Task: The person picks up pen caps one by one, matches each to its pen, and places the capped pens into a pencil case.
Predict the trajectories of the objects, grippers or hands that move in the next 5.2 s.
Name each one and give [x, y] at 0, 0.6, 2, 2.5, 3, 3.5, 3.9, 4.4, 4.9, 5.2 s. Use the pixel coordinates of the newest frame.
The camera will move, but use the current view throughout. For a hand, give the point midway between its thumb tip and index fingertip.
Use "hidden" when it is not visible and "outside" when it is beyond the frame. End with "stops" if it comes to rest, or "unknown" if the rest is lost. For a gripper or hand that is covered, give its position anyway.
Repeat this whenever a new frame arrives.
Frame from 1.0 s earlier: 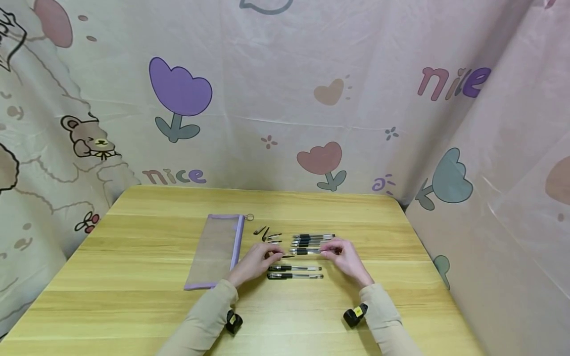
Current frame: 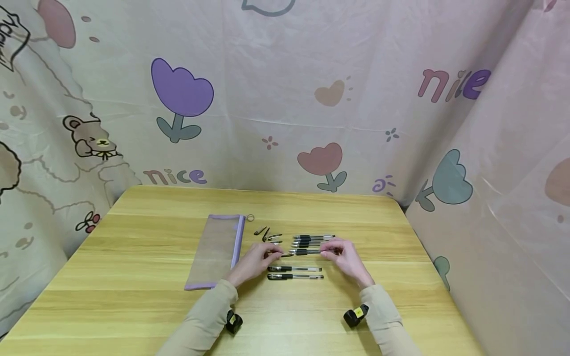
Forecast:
clear gel pen with black grip: [310, 252] [307, 253] [300, 255] [300, 255] [300, 254] [296, 255] [297, 259] stops
clear pen cap with black clip: [285, 255] [287, 257] [281, 256] [282, 255] [280, 255] [277, 256] [276, 259] stops
right hand: [315, 254] [310, 257] [305, 258] [305, 258] [304, 258] [308, 258] [309, 264] stops

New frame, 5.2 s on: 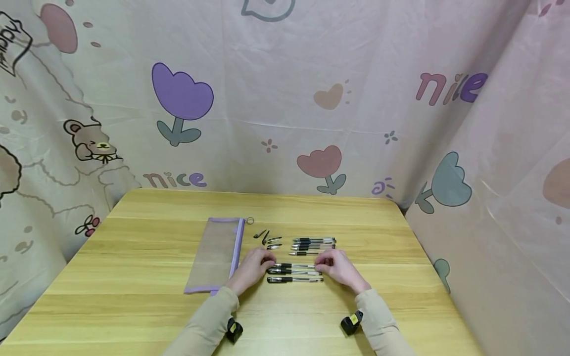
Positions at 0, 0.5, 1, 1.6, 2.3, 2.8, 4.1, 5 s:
left hand: [269, 265] [264, 256] [261, 253] [260, 255] [260, 255] [260, 255] [255, 255] [254, 257]
right hand: [309, 270] [318, 255] stops

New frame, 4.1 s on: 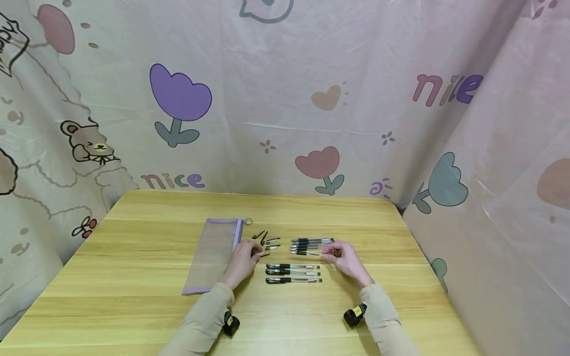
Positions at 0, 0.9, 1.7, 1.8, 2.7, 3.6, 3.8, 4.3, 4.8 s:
clear pen cap with black clip: [263, 254] [262, 255] [265, 251] [266, 251] [276, 254] stops
left hand: [254, 256] [253, 257] [257, 254] [258, 254] [268, 255] stops

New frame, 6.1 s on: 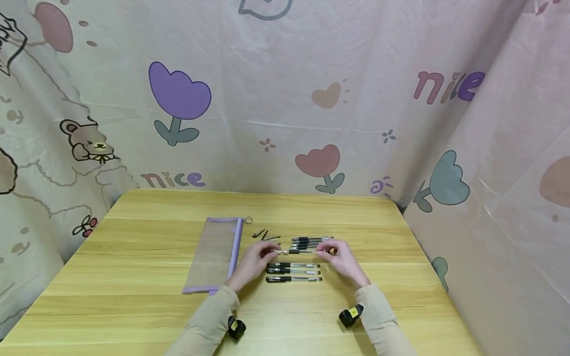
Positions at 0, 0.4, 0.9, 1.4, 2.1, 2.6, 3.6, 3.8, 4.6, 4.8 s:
clear gel pen with black grip: [304, 251] [300, 252] [299, 253] [299, 255] [296, 256] stops

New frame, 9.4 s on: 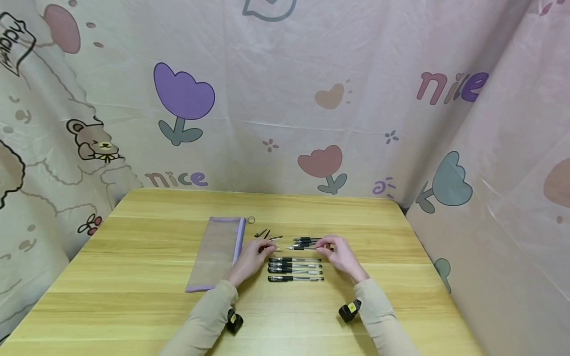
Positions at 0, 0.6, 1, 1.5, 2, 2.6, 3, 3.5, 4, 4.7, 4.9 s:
clear gel pen with black grip: [308, 248] [306, 249] [304, 250] [303, 250] [302, 251] [301, 250] [301, 250] [300, 250] [296, 247] [296, 249] [296, 252]

